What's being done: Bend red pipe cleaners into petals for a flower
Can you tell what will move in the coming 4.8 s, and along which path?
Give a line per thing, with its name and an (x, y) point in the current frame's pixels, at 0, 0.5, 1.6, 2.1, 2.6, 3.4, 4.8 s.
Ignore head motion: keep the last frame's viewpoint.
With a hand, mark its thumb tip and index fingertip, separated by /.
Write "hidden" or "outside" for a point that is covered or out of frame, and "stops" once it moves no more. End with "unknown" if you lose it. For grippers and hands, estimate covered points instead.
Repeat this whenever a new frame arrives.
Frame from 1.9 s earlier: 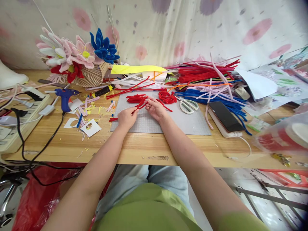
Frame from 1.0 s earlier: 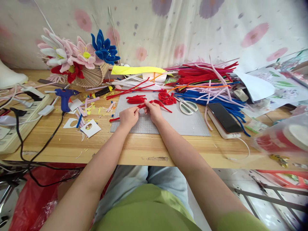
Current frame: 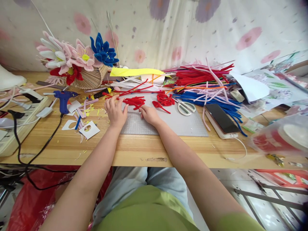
long folded red pipe cleaner petal frame: (118, 98) (123, 101) (130, 103) (130, 104) (129, 104) (131, 102) (139, 106)
short red pipe cleaner piece: (138, 107) (130, 112) (137, 109) (136, 111) (133, 114) (138, 107) (142, 115)
left hand: (128, 106)/(127, 101) (127, 103)/(129, 105) (135, 109)/(133, 110) unknown
right hand: (139, 109)/(138, 113) (130, 117)/(131, 120) (137, 112)/(137, 111) (139, 108)/(140, 107) (132, 115)/(134, 114) (143, 107)/(146, 105) (142, 110)/(139, 108)

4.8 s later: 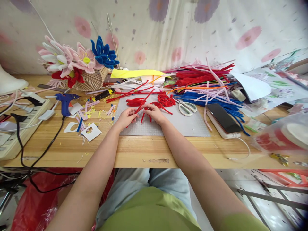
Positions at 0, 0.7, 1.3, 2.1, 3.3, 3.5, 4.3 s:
long folded red pipe cleaner petal frame: (140, 107) (142, 107) (145, 105) (135, 104) (132, 104) (130, 104) (125, 100)
left hand: (139, 115)/(138, 111) (140, 114)/(136, 110) (139, 113)/(141, 110) (138, 107)/(133, 109) (137, 109)/(134, 109) (136, 107)/(131, 109) (133, 105)/(128, 109)
right hand: (143, 111)/(140, 109) (142, 107)/(142, 105) (141, 103)/(143, 108) (136, 108)/(143, 101) (136, 113)/(140, 115) (136, 112)/(140, 115) (131, 117)/(134, 120)

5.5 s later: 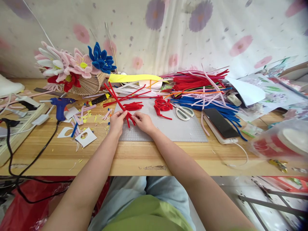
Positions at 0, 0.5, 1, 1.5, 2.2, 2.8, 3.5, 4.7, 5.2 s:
long folded red pipe cleaner petal frame: (122, 107) (126, 106) (124, 106) (124, 108) (119, 109) (114, 112) (115, 108) (119, 108) (129, 104)
short red pipe cleaner piece: hidden hidden hidden hidden hidden hidden hidden (136, 103) (135, 118)
left hand: (129, 110)/(126, 112) (131, 112)/(128, 114) (131, 110)/(127, 113) (128, 106)/(127, 108) (119, 105)/(120, 108) (110, 104)/(112, 107) (120, 107)/(123, 109) (125, 109)/(128, 112) (132, 112)/(131, 116)
right hand: (132, 116)/(134, 120) (130, 119)/(133, 122) (129, 115)/(131, 121) (128, 113)/(128, 121) (123, 115)/(128, 122) (121, 118)/(126, 125) (133, 114)/(135, 120) (139, 107)/(139, 105) (138, 119)/(139, 119)

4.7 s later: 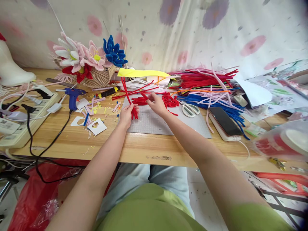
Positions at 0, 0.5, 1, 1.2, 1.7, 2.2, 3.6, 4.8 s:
long folded red pipe cleaner petal frame: (129, 101) (138, 97) (139, 98) (140, 98) (145, 105) (144, 105) (149, 109) (148, 107)
short red pipe cleaner piece: (145, 97) (143, 111) (145, 110) (145, 112) (147, 114) (149, 114) hidden hidden
left hand: (134, 102)/(137, 105) (141, 105)/(140, 110) (144, 109)/(141, 112) (145, 111)/(141, 113) (148, 115)/(145, 116) (147, 114)/(143, 115) (146, 113)/(146, 119) (145, 110)/(145, 115)
right hand: (148, 101)/(147, 100) (146, 112)/(147, 113) (149, 105)/(153, 106) (148, 106)/(151, 106) (148, 107)/(150, 106) (148, 111)/(149, 107) (162, 104)/(160, 101) (167, 101)/(168, 102)

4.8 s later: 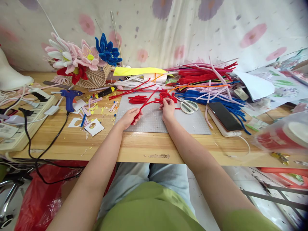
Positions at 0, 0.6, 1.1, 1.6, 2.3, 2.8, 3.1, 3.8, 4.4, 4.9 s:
long folded red pipe cleaner petal frame: (144, 106) (146, 107) (146, 109) (147, 107) (154, 103) (146, 102) (140, 102) (140, 105) (135, 104) (129, 100)
left hand: (142, 109)/(142, 114) (144, 110)/(144, 117) (145, 112)/(145, 118) (142, 110)/(141, 109) (135, 108)/(135, 110) (146, 107)/(144, 109) (141, 105)/(140, 106) (144, 109)/(142, 110) (140, 106)/(138, 106) (138, 104)/(135, 104)
right hand: (164, 99)/(165, 99) (148, 106)/(149, 106) (148, 103)/(151, 104) (145, 105)/(145, 108) (155, 97)/(155, 102) (145, 99)/(148, 99) (141, 109)/(142, 106) (142, 109)/(146, 111) (141, 113)/(143, 115) (138, 113)/(141, 114)

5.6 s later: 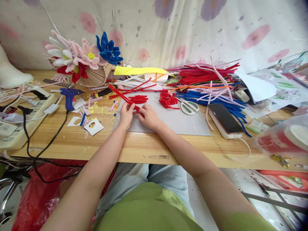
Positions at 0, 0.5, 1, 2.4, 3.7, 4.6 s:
long folded red pipe cleaner petal frame: (128, 101) (128, 102) (127, 102) (133, 104) (135, 101) (148, 102)
left hand: (136, 102)/(133, 104) (136, 102)/(133, 106) (134, 102)/(132, 106) (142, 109)/(137, 107) (141, 106)/(139, 106) (145, 112)/(147, 113)
right hand: (139, 114)/(138, 115) (138, 115)/(139, 117) (137, 115)/(138, 118) (138, 112)/(141, 112) (139, 117)/(139, 112) (144, 107)/(146, 111)

